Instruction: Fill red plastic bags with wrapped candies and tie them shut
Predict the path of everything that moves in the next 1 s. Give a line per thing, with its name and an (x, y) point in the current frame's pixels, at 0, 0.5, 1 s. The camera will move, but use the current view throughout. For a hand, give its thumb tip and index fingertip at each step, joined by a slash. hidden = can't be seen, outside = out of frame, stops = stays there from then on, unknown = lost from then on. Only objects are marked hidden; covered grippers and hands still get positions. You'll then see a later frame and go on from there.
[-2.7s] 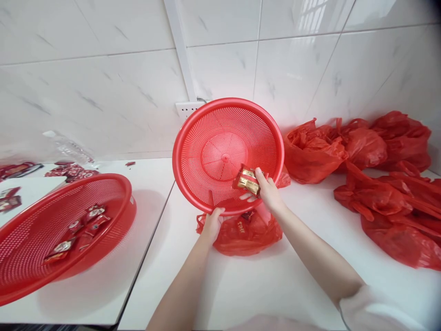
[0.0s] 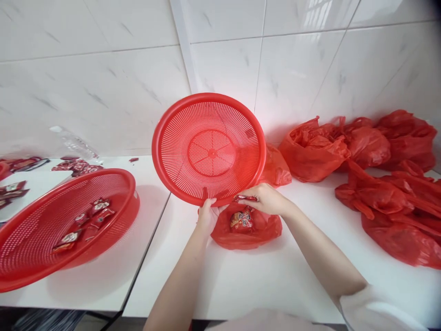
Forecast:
round red plastic colander: (209, 150) (200, 147) (205, 147)
red and white wrapped candy: (246, 199) (232, 220) (232, 220)
right hand: (240, 204)/(235, 203) (245, 204)/(234, 192) (243, 199)/(247, 203)

